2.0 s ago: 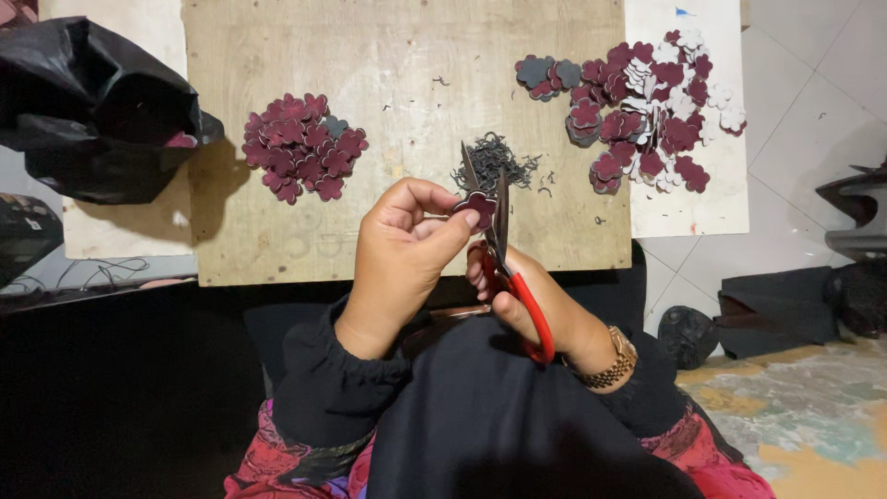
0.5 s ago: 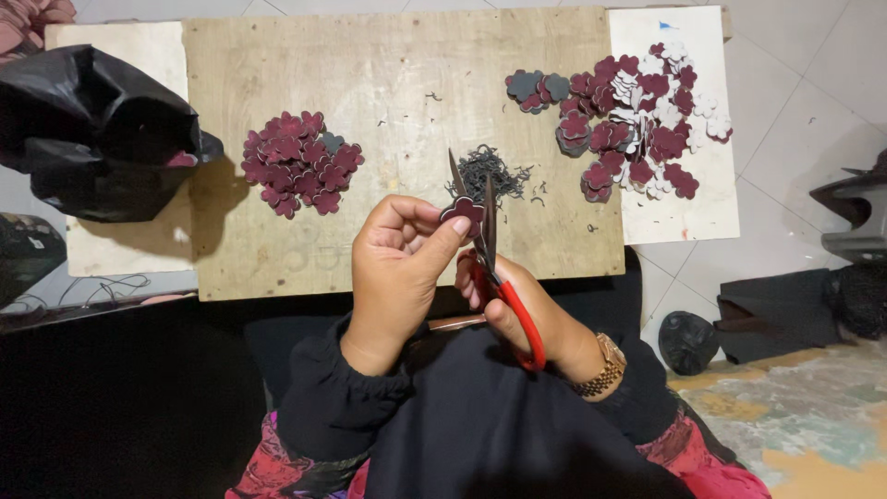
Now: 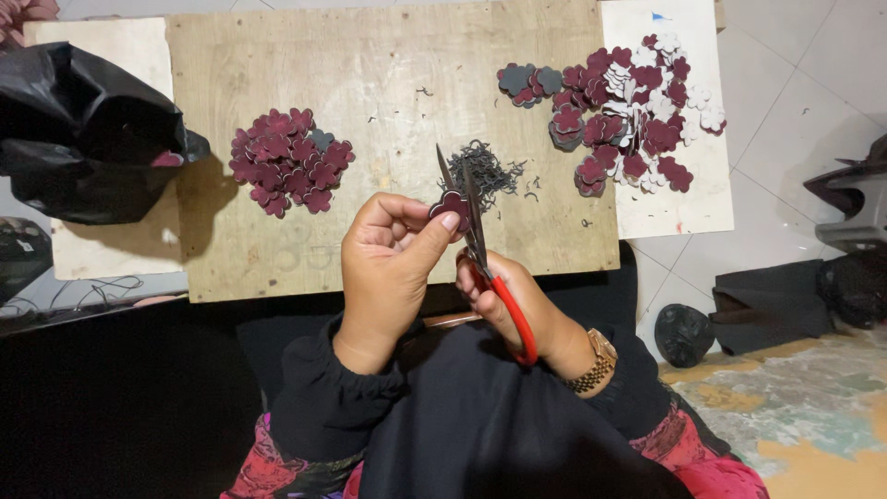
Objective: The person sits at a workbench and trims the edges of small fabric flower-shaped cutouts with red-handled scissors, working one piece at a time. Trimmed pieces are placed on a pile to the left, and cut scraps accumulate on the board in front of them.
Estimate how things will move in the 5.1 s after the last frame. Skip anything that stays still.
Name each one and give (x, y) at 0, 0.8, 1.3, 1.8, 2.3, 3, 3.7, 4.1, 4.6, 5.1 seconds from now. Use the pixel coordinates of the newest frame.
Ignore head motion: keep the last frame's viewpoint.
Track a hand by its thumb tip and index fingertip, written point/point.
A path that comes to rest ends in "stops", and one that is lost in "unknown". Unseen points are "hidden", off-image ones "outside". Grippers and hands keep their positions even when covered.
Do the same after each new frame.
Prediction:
red-handled scissors: (481, 263) (485, 263) (486, 264) (487, 262) (488, 262) (487, 260) (502, 262) (492, 263) (479, 271) (480, 269)
maroon fabric flower cutout: (450, 212) (457, 223) (464, 233) (466, 235) (471, 237) (466, 235) (452, 234) (435, 223) (444, 227) (449, 226)
left hand: (446, 221)/(427, 214) (454, 228)/(445, 216) (457, 235)/(453, 231) (463, 238)/(461, 233) (465, 240)/(460, 245) (456, 235)/(454, 237) (446, 235)/(442, 224) (436, 228)/(443, 206) (443, 230)/(438, 213) (449, 230)/(438, 213)
right hand: (485, 305)/(466, 290) (495, 304)/(465, 287) (499, 303)/(463, 286) (500, 300)/(460, 278) (497, 303)/(467, 285) (494, 301)/(480, 293) (511, 293)/(489, 304) (494, 300)/(467, 287) (486, 315)/(461, 292) (487, 313)/(463, 291)

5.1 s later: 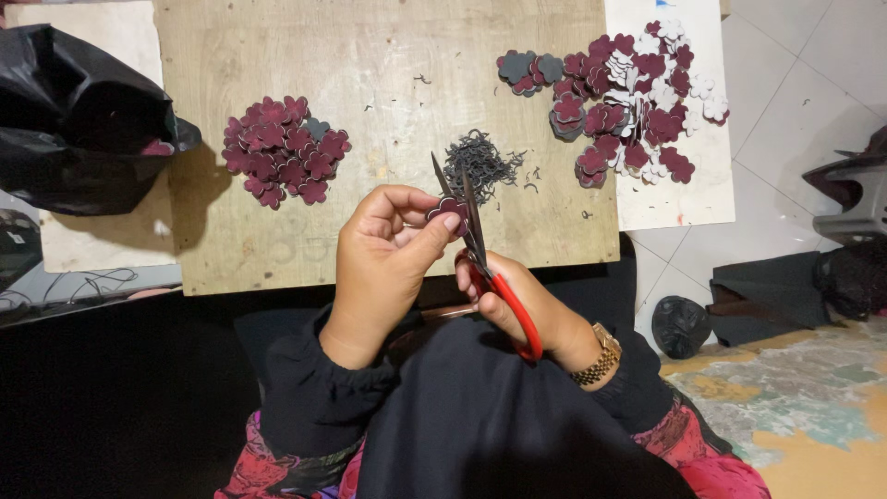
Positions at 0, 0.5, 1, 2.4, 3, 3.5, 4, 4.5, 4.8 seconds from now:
red-handled scissors: (480, 261) (478, 260) (482, 258) (500, 242) (478, 257) (479, 256) (481, 255) (475, 257) (472, 259)
maroon fabric flower cutout: (448, 216) (444, 215) (456, 228) (467, 214) (443, 209) (450, 209) (454, 209) (443, 213) (439, 214)
right hand: (487, 305)/(461, 283) (487, 301)/(476, 293) (494, 302)/(458, 275) (501, 267)/(477, 273) (478, 304)/(454, 275) (477, 301)/(455, 272) (485, 296)/(455, 271) (481, 302)/(453, 276) (477, 305)/(454, 281)

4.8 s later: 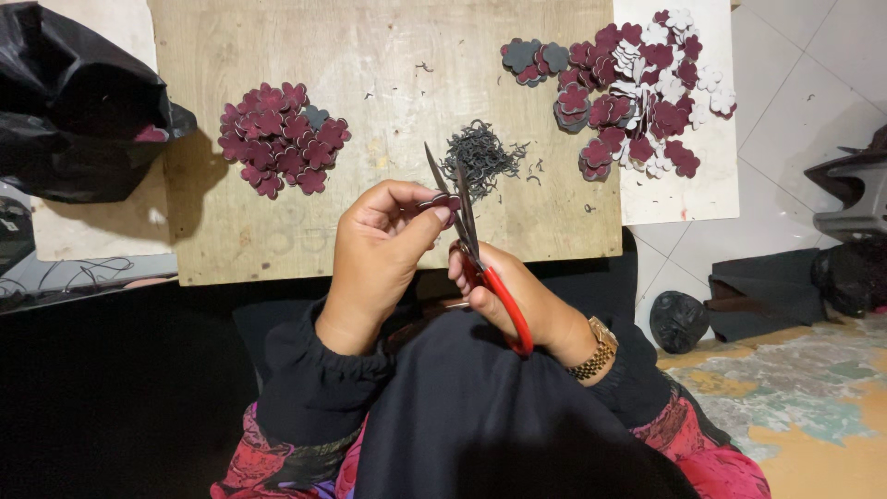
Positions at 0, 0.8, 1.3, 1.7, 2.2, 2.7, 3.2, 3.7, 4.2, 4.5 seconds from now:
maroon fabric flower cutout: (439, 207) (442, 201) (436, 202) (454, 215) (462, 219) (465, 227) (467, 223) (458, 216) (457, 218) (448, 215)
left hand: (440, 212)/(436, 199) (442, 210)/(425, 198) (437, 209)/(418, 193) (449, 222)/(441, 212) (455, 222)/(450, 218) (461, 232)/(456, 233) (466, 229)/(461, 236) (457, 220)/(457, 219) (457, 220)/(455, 223) (448, 218)/(443, 213)
right hand: (477, 299)/(454, 275) (475, 293)/(462, 278) (477, 290)/(471, 287) (488, 297)/(452, 272) (495, 298)/(455, 274) (494, 298)/(461, 277) (495, 291)/(468, 279) (492, 292)/(468, 281) (489, 291)/(469, 283) (484, 289)/(472, 285)

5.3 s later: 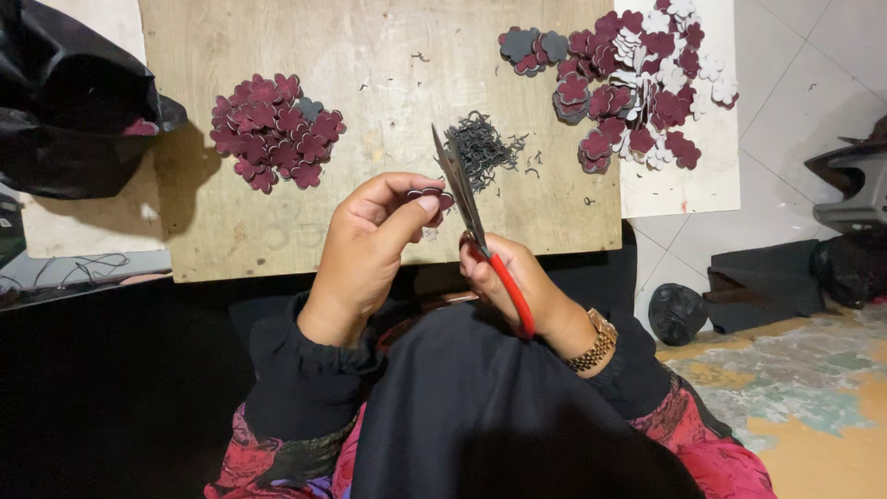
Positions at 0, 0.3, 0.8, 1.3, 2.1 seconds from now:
left hand: (429, 201)/(437, 186) (424, 200)/(428, 179) (429, 203)/(410, 174) (434, 203)/(403, 184) (427, 210)/(396, 184)
right hand: (474, 269)/(467, 274) (470, 287)/(459, 276) (472, 294)/(457, 279) stops

